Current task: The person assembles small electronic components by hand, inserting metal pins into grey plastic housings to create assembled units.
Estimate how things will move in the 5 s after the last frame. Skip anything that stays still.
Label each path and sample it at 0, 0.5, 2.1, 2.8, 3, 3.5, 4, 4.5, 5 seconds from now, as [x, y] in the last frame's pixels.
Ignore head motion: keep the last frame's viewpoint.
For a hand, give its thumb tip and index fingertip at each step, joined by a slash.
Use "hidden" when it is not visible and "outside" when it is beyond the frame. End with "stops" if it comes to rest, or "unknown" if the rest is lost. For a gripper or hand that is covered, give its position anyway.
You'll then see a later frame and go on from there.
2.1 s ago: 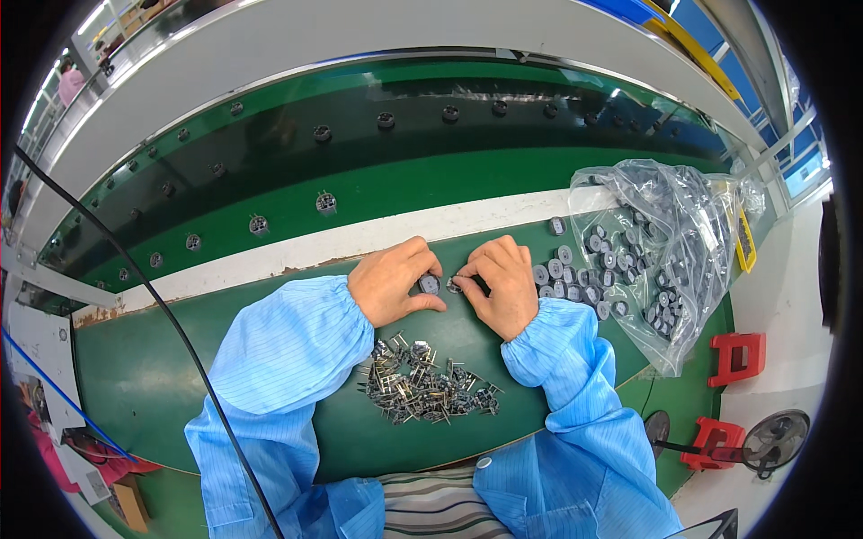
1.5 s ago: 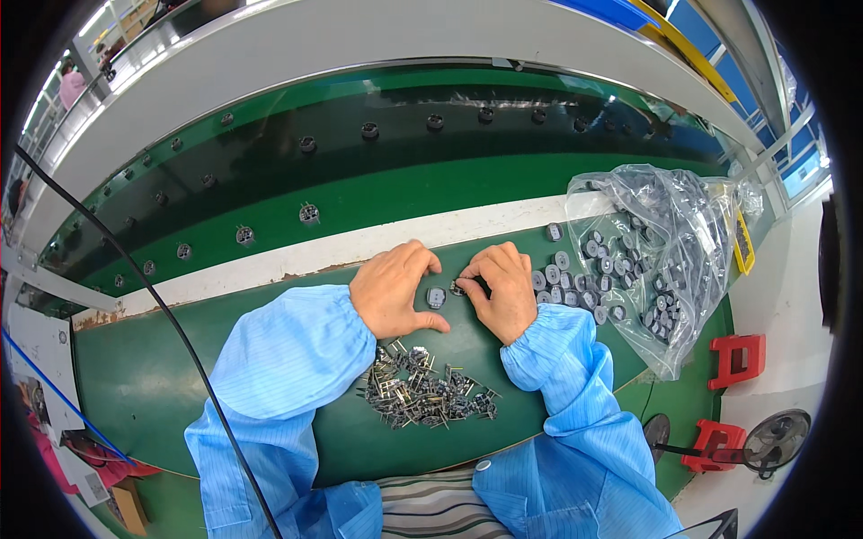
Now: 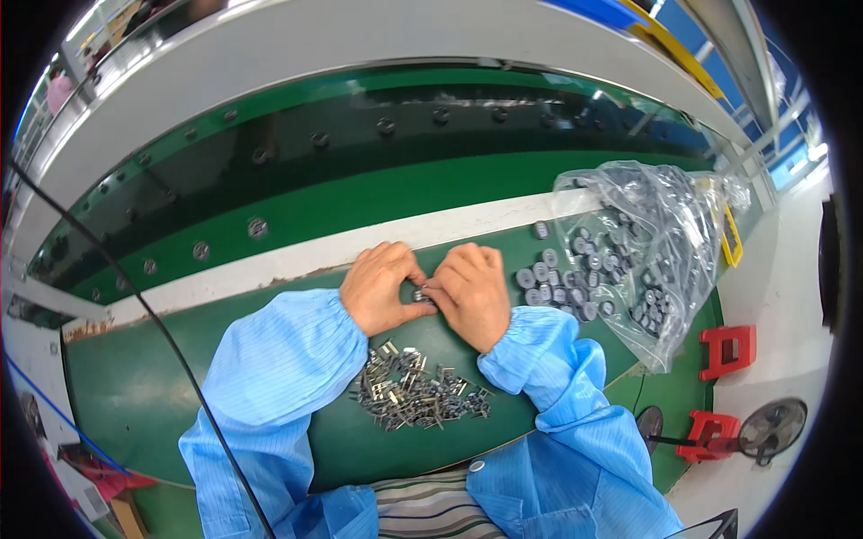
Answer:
grey round plastic housing: [421, 295] [323, 215] [207, 252] stops
metal pin insert: [422, 294] [325, 210] [207, 249] stops
grey round plastic housing: hidden [531, 232] [415, 297] [411, 293] [405, 286] [400, 289] stops
metal pin insert: hidden hidden [451, 301] [452, 284] [446, 288] [396, 292] stops
left hand: [426, 310]/[417, 282] [331, 222]/[320, 206] [414, 316]/[419, 284] [414, 311]/[424, 278] [408, 300]/[408, 267] [413, 306]/[399, 276] stops
right hand: [431, 291]/[433, 283] [527, 239]/[531, 224] [451, 295]/[454, 289] [460, 277]/[466, 266] [454, 280]/[460, 273] [409, 284]/[417, 275] [414, 283]/[419, 277] [415, 283]/[421, 277] [419, 278]/[428, 277]

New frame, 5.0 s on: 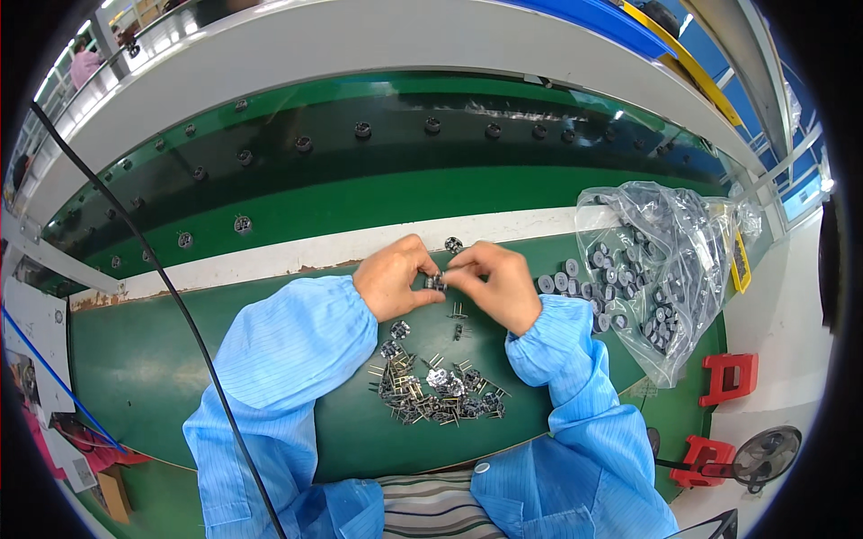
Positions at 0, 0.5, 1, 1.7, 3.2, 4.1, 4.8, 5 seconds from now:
grey round plastic housing: [434, 283] [344, 201] [235, 224] stops
metal pin insert: [437, 280] [345, 197] [235, 221] stops
grey round plastic housing: hidden hidden hidden hidden [442, 247] [438, 287] stops
metal pin insert: [453, 244] [453, 244] [453, 244] [453, 244] [438, 296] [440, 286] stops
grey round plastic housing: hidden hidden hidden hidden [414, 248] [419, 288] [413, 290] hidden
left hand: [436, 299]/[427, 275] [359, 209]/[350, 185] [407, 404]/[432, 303] [451, 384]/[475, 323] [425, 263]/[437, 229] [440, 308]/[433, 279] [438, 308]/[432, 282] [442, 303]/[440, 279]
right hand: [452, 274]/[460, 273] [492, 263]/[497, 256] [480, 402]/[479, 317] [522, 288]/[551, 248] [454, 306]/[448, 292] [447, 286]/[455, 278] [441, 286]/[451, 282] [450, 290]/[456, 280]

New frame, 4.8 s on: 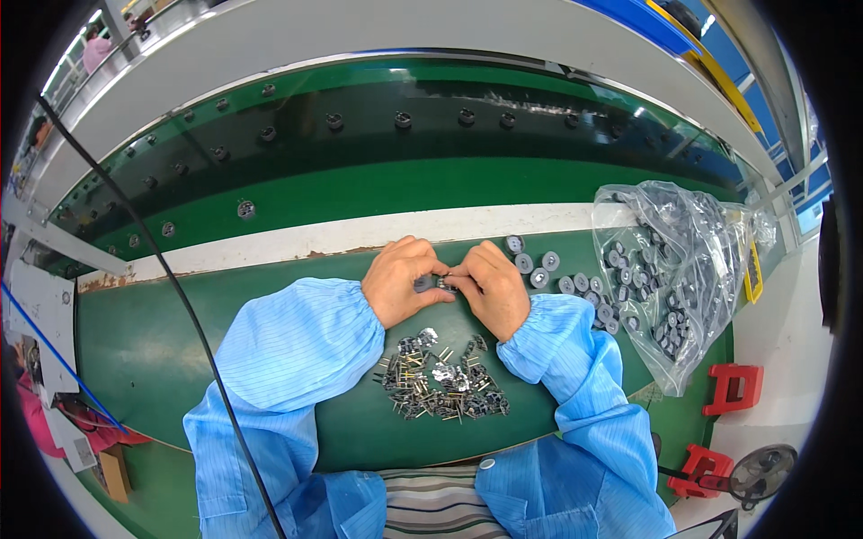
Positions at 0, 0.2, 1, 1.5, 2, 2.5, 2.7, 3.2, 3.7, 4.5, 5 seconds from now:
grey round plastic housing: [444, 283] [445, 283] [242, 205] stops
metal pin insert: [445, 282] [450, 280] [242, 203] stops
grey round plastic housing: [514, 244] [514, 244] [514, 244] [440, 267] [443, 281] [459, 292] [460, 298] [456, 295] [457, 296] [451, 294] [351, 191]
metal pin insert: hidden hidden hidden [425, 336] [477, 273] [470, 277] [472, 288] [482, 269] [456, 294] [452, 292] [351, 187]
grey round plastic housing: [423, 283] hidden hidden hidden hidden [437, 287] [439, 291] [435, 293] [436, 294] [422, 299] [422, 299]
grey round plastic housing: hidden hidden [493, 255] [493, 255] [444, 261] hidden hidden hidden hidden hidden [406, 282]
left hand: [448, 302]/[444, 276] [452, 297]/[451, 272] [438, 283]/[456, 239] [439, 285]/[444, 262] [419, 283]/[456, 252] [444, 311]/[450, 279] [453, 316]/[453, 284] [454, 319]/[453, 288] [455, 316]/[452, 288] [453, 315]/[449, 288] [355, 201]/[348, 186]
right hand: [452, 280]/[462, 277] [461, 284]/[468, 275] [459, 330]/[453, 306] [440, 339]/[447, 332] [486, 282]/[498, 281] [486, 289]/[481, 276] [478, 293]/[474, 282] [496, 278]/[497, 260] [466, 293]/[469, 289] [459, 295]/[467, 288] [484, 350]/[489, 338]

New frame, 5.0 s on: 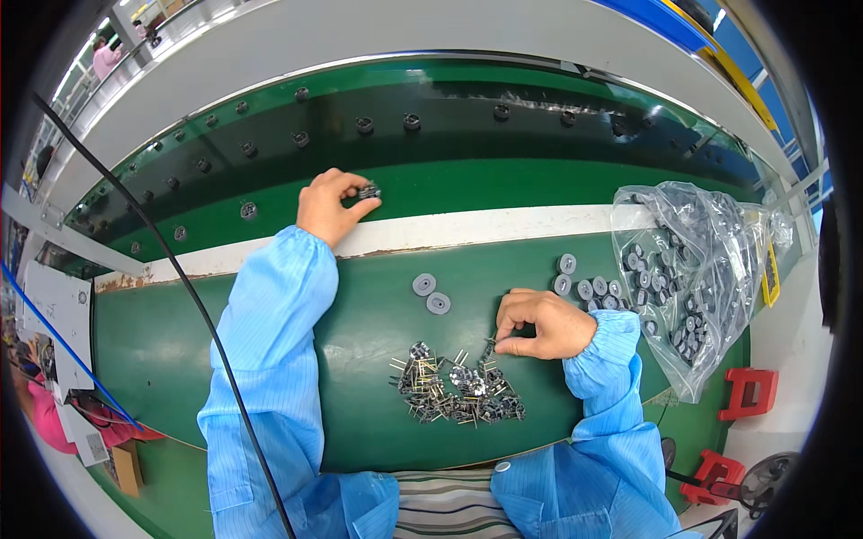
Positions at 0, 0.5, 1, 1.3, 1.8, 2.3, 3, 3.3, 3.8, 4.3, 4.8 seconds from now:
grey round plastic housing: [437, 303] [437, 303] [467, 306] [461, 295] [463, 294] [463, 296] [428, 227] [364, 197] [357, 201] stops
metal pin insert: [489, 346] [496, 277] [498, 274] [497, 277] [496, 283] [465, 295] [428, 224] [363, 194] [350, 196] stops
grey round plastic housing: [423, 284] [421, 288] [440, 297] [434, 288] [440, 292] [444, 296] [412, 303] [412, 303] [439, 295] [457, 294] [462, 303]
metal pin insert: hidden hidden hidden hidden hidden hidden hidden [459, 376] [483, 346] [493, 290] [490, 299]
left hand: [373, 204]/[365, 188] [409, 328]/[442, 289] [445, 314]/[447, 297] [444, 283]/[443, 264] [462, 326]/[459, 283] [466, 322]/[457, 291] [426, 240]/[424, 218] [366, 209]/[356, 187] [439, 323]/[444, 295] [457, 317]/[459, 282] [462, 317]/[465, 283]
right hand: [501, 353]/[505, 341] [494, 299]/[504, 285] [463, 317]/[472, 302] [483, 289]/[488, 281] [502, 280]/[507, 278] [471, 299]/[479, 293] [479, 352]/[477, 335] [463, 381]/[470, 367] [480, 361]/[481, 350] [498, 289]/[498, 280] [493, 300]/[501, 293]

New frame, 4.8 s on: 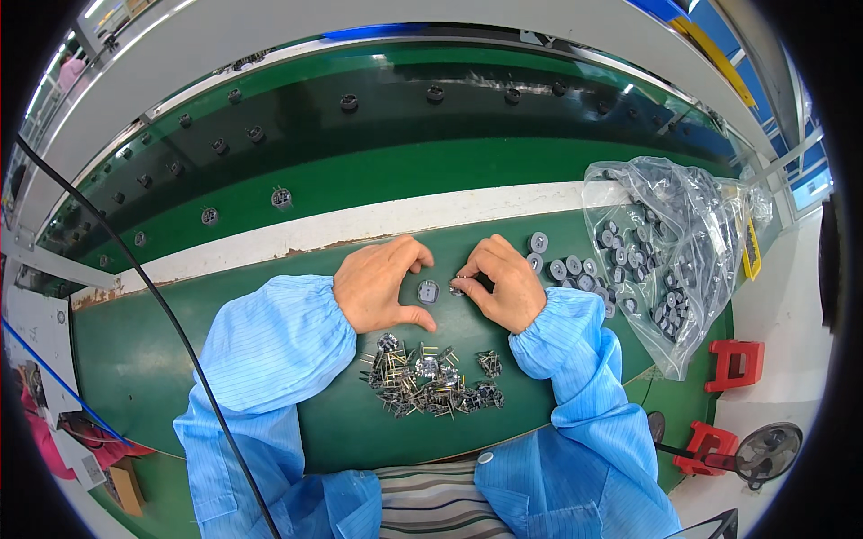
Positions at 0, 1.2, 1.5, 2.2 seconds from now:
grey round plastic housing: [427, 291] [430, 292] [417, 267] [317, 188]
metal pin insert: [456, 286] [430, 289] [417, 264] [317, 184]
left hand: [429, 305]/[429, 270] [440, 312]/[425, 279] [424, 285]/[413, 256] [435, 315]/[441, 276]
right hand: [460, 286]/[467, 278] [442, 289]/[448, 283] [477, 273]/[488, 253] [444, 290]/[447, 248]

